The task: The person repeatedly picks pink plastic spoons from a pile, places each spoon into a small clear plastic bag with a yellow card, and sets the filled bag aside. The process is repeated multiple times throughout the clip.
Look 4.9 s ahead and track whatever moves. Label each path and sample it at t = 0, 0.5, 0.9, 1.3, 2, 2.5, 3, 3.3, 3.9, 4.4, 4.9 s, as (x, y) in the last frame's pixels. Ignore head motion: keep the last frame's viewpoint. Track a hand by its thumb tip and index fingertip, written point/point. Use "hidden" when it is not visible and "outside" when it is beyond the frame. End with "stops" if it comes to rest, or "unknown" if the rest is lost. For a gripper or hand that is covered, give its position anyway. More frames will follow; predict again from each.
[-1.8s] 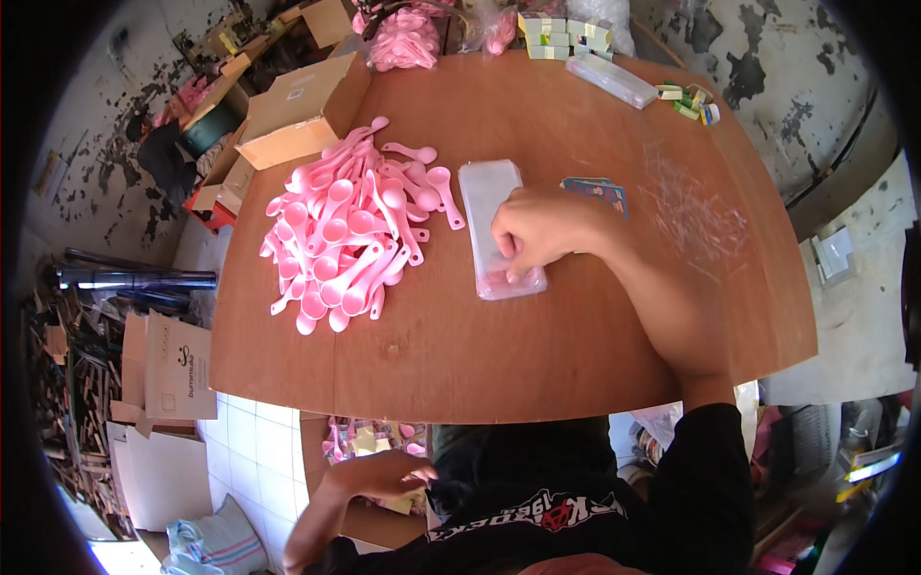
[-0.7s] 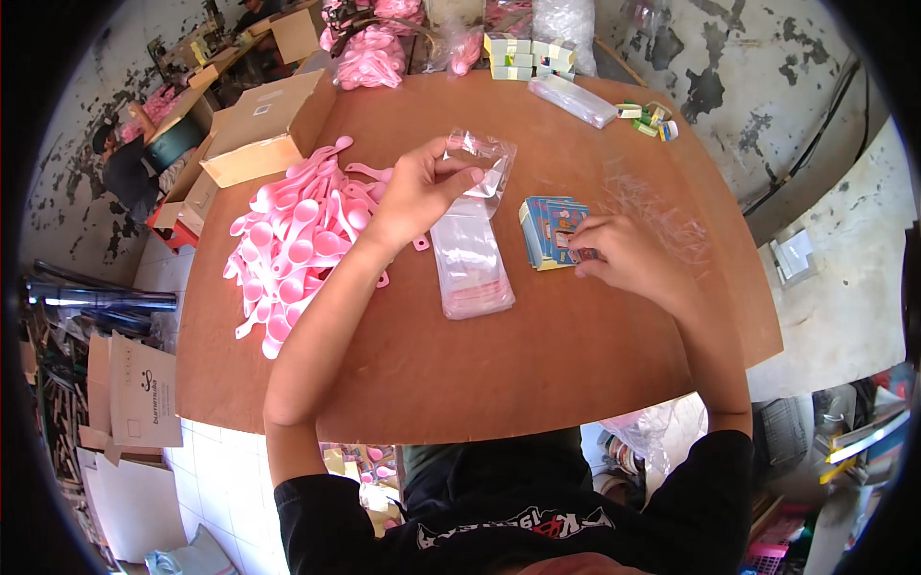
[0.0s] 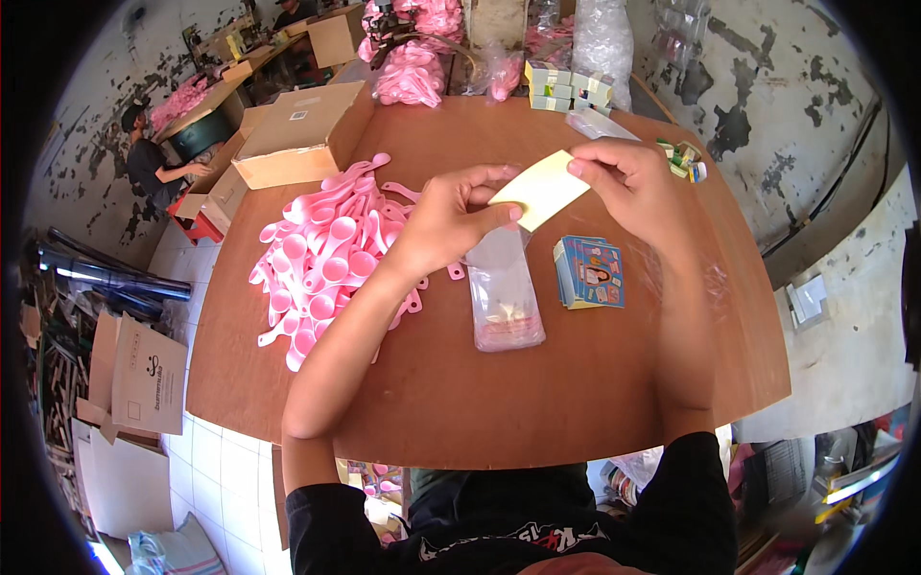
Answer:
clear plastic bag: (497, 227) (507, 228) (490, 247) (438, 198) (440, 181) (471, 213) (465, 214) (473, 226) (480, 237) (490, 204) (507, 225)
yellow-backed printed card: (540, 190) (507, 235) (480, 270) (428, 234) (427, 223) (450, 249) (443, 253) (453, 259) (465, 269) (487, 236) (490, 253)
pink plastic spoon: (455, 269) (455, 269) hidden hidden hidden (540, 168) (544, 156) (543, 179) (538, 195) (532, 162) (533, 214)
left hand: (522, 211)/(524, 179) (523, 205)/(527, 182) (520, 207)/(522, 178) (459, 197)/(452, 140) (464, 189)/(440, 107) (490, 227)/(479, 130) (488, 235)/(483, 138) (495, 250)/(503, 147) (504, 254)/(503, 150) (499, 178)/(459, 119) (500, 177)/(479, 112)
right hand: (573, 165)/(571, 157) (537, 199)/(525, 191) (514, 233)/(506, 224) (458, 255)/(446, 242) (465, 230)/(463, 204) (570, 193)/(555, 162) (580, 166)/(569, 147) (574, 169)/(565, 160) (557, 185)/(554, 174) (538, 156)/(557, 123) (527, 170)/(526, 157)

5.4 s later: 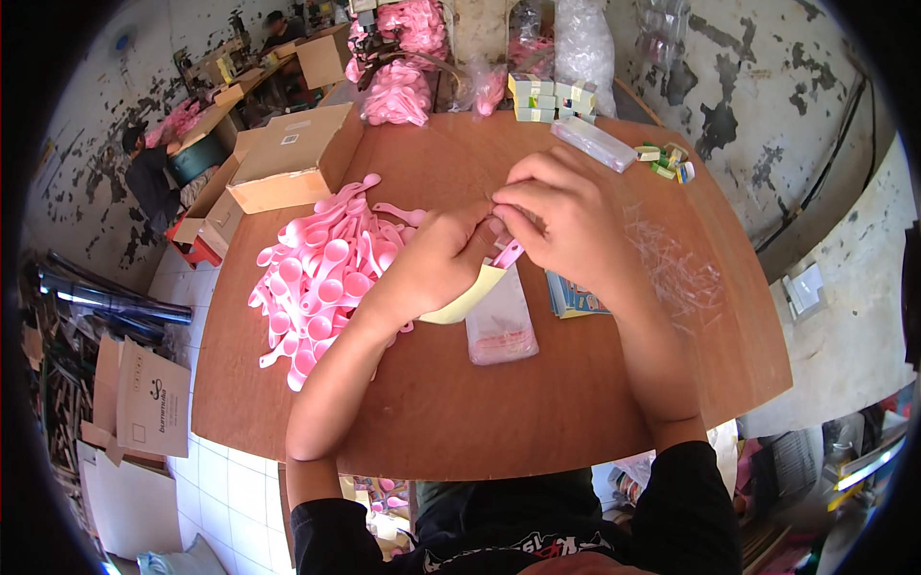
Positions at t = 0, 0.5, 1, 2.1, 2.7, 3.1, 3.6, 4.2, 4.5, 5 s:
clear plastic bag: (479, 269) (511, 260) (491, 248) (495, 212) (484, 260) (490, 258) (416, 305) (390, 525) hidden hidden
yellow-backed printed card: (465, 295) (488, 291) (472, 277) (496, 247) (486, 269) (490, 264) (412, 313) (390, 528) hidden hidden
pink plastic spoon: (505, 257) (527, 262) (511, 233) (509, 193) (511, 206) (514, 207) (445, 251) hidden hidden hidden
clear plastic bag: hidden hidden hidden hidden hidden hidden (495, 300) (495, 300) (483, 298) (505, 276)
left hand: (498, 227)/(503, 228) (504, 233)/(524, 218) (487, 186)/(501, 196) (498, 210)/(500, 195) (459, 197)/(474, 186) (457, 212)/(469, 209) (391, 321)/(387, 262) (377, 541)/(378, 520) (425, 505)/(442, 492) (488, 305)/(486, 238)
right hand: (513, 208)/(510, 197) (541, 181)/(535, 186) (685, 208)/(690, 195) (517, 189)/(505, 181) (534, 207)/(515, 201) (533, 211)/(518, 206) (511, 244)/(505, 198) (497, 309)/(497, 296) (506, 319)/(507, 309) (518, 273)/(519, 270)

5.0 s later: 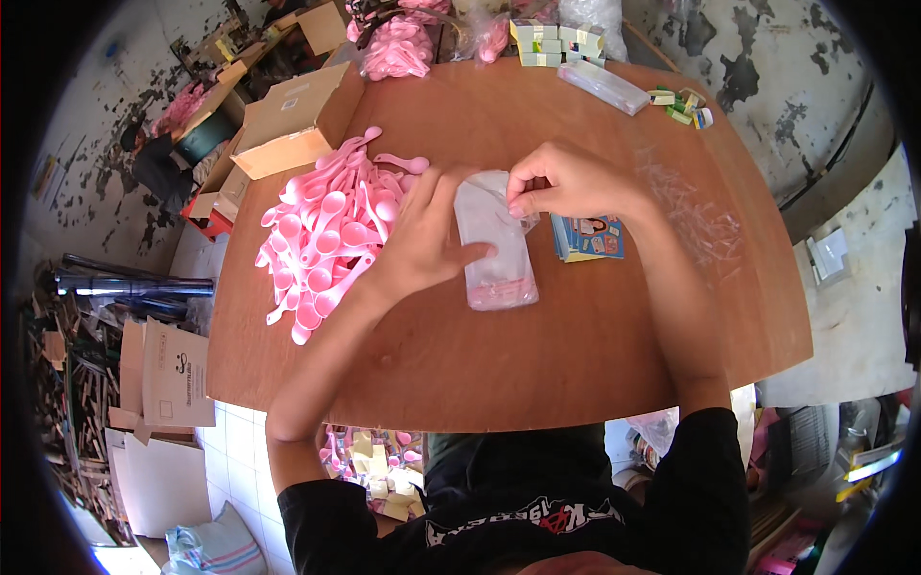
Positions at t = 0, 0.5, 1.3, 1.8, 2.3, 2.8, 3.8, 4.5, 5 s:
clear plastic bag: (497, 216) (495, 181) (472, 204) (486, 197) (463, 180) (460, 168) (464, 180) (452, 175) (397, 167)
yellow-backed printed card: (591, 234) (577, 221) (512, 145) (470, 198) (439, 177) (432, 165) (439, 173) (417, 170) (341, 172)
left hand: (487, 248)/(480, 179) (502, 184)/(500, 161) (496, 186)/(501, 164) (507, 183)/(505, 160) (440, 134)/(490, 140) (431, 139)/(456, 126) (446, 160)/(434, 117) (452, 168)/(437, 112) (343, 124)/(368, 123)
right hand: (516, 214)/(517, 212) (606, 260)/(596, 232) (573, 137)/(573, 136) (524, 184)/(523, 174) (520, 182)/(517, 175) (508, 181)/(503, 148) (502, 194)/(495, 194) (501, 189)/(504, 193) (480, 240)/(470, 229)

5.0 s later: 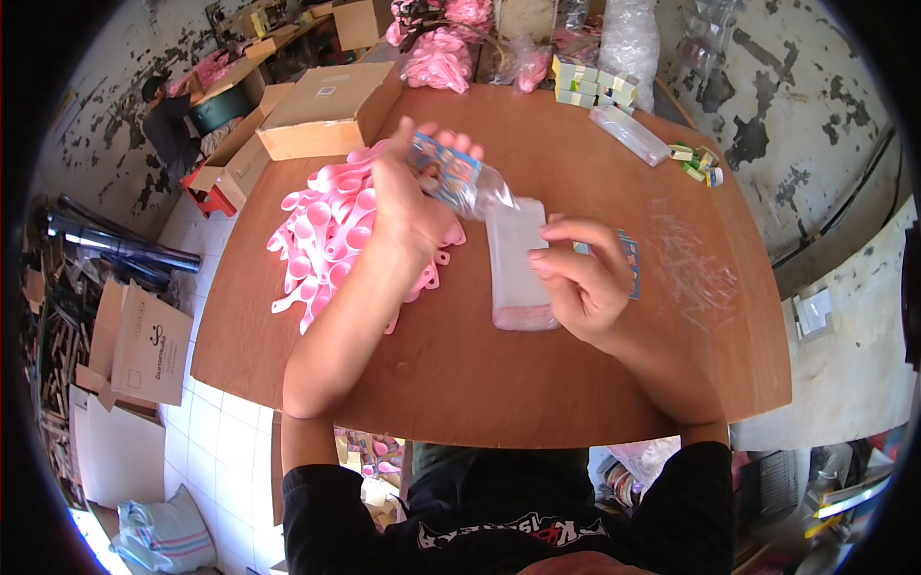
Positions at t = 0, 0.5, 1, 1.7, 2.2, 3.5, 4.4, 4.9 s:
clear plastic bag: (460, 177) (422, 168) (425, 165) (456, 155) (424, 160) (520, 198) (545, 233) (548, 251)
yellow-backed printed card: (443, 168) (411, 159) (389, 154) (418, 142) (384, 148) hidden (525, 259) (533, 278)
pink plastic spoon: hidden hidden hidden hidden (507, 189) (534, 188) (539, 225) (545, 248)
left hand: (408, 121)/(434, 127) (388, 117)/(405, 123) (360, 118)/(379, 122) (372, 110)/(393, 115) (342, 120)/(374, 119) (414, 114)/(409, 104) (553, 187)/(561, 179) (547, 210)/(573, 202)
right hand: (535, 262)/(535, 250) (476, 208)/(470, 200) (472, 212)/(468, 202) (431, 173)/(427, 169) (547, 186)/(544, 175) (547, 188)/(545, 171) (579, 183)/(583, 164) (597, 182)/(597, 183)

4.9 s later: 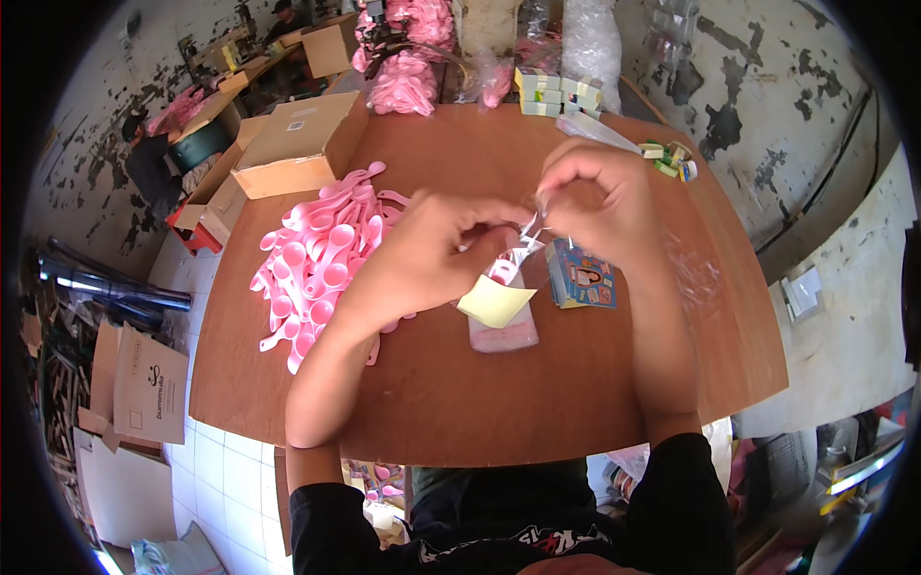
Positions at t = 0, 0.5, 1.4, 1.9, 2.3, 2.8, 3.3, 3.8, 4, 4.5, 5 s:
clear plastic bag: (507, 273) (510, 214) (495, 212) (511, 181) (503, 189) (515, 235) (505, 233) (372, 529) hidden hidden hidden
yellow-backed printed card: (495, 300) (499, 249) (487, 250) (512, 227) (508, 230) (517, 246) (507, 246) (372, 531) hidden hidden hidden
pink plastic spoon: (504, 270) (502, 228) (488, 219) (495, 188) (487, 180) (492, 182) (488, 180) hidden hidden hidden hidden
clear plastic bag: hidden hidden hidden hidden hidden hidden hidden (502, 283) (502, 283) (476, 285) (495, 289)
left hand: (502, 232)/(528, 221) (490, 198)/(503, 182) (479, 186)/(482, 170) (502, 205)/(494, 153) (490, 182)/(493, 157) (467, 174)/(486, 166) (471, 188)/(480, 176) (363, 518)/(383, 506) (368, 511)/(366, 495) (440, 490)/(455, 467) (474, 305)/(452, 278)
right hand: (549, 198)/(549, 199) (680, 205)/(674, 197) (590, 186)/(581, 171) (511, 169)/(508, 161) (520, 170)/(510, 160) (543, 171)/(529, 166) (539, 184)/(528, 173) (541, 189)/(526, 154) (523, 199)/(512, 185) (513, 303)/(513, 297) (506, 279)/(495, 279)

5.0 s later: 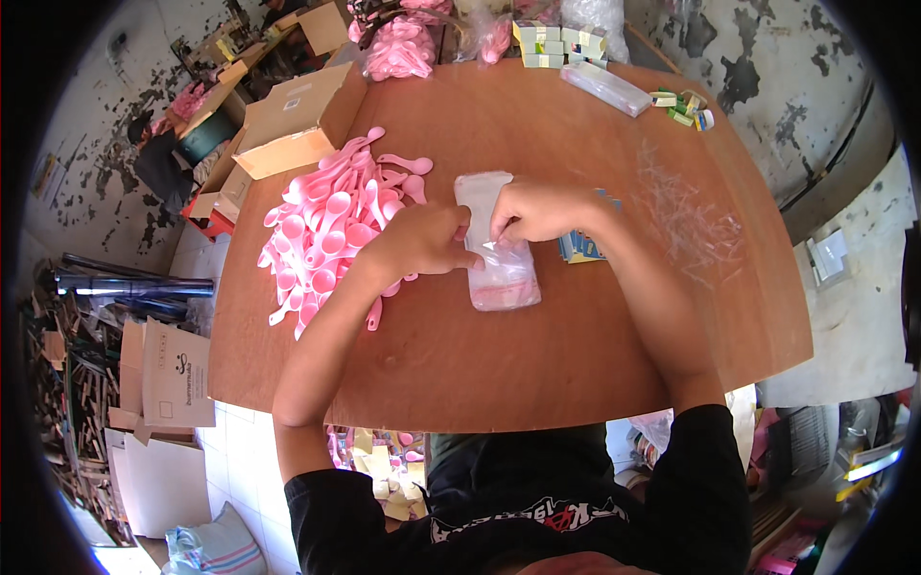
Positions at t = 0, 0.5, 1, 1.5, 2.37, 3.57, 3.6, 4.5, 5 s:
clear plastic bag: (497, 247) (491, 167) (486, 146) (486, 168) (481, 187) (382, 144) (382, 144) (440, 195) (452, 204)
yellow-backed printed card: (586, 240) (586, 240) (579, 224) (509, 82) (470, 198) (346, 193) (347, 194) (408, 229) (420, 231)
pink plastic spoon: (416, 191) hidden hidden hidden hidden hidden hidden (487, 126) (450, 170)
left hand: (478, 265)/(455, 238) (493, 191)/(498, 146) (498, 156)/(501, 133) (490, 161)/(502, 162) (504, 170)/(514, 164) (418, 149)/(409, 109) (415, 151)/(407, 112) (480, 206)/(488, 148) (475, 148)/(498, 161)
right hand: (510, 236)/(499, 237) (540, 167)/(543, 167) (605, 254)/(600, 236) (593, 68)/(582, 69) (520, 155)/(516, 148) (433, 196)/(438, 195) (437, 193)/(443, 193) (562, 103)/(546, 94) (493, 148)/(505, 137)

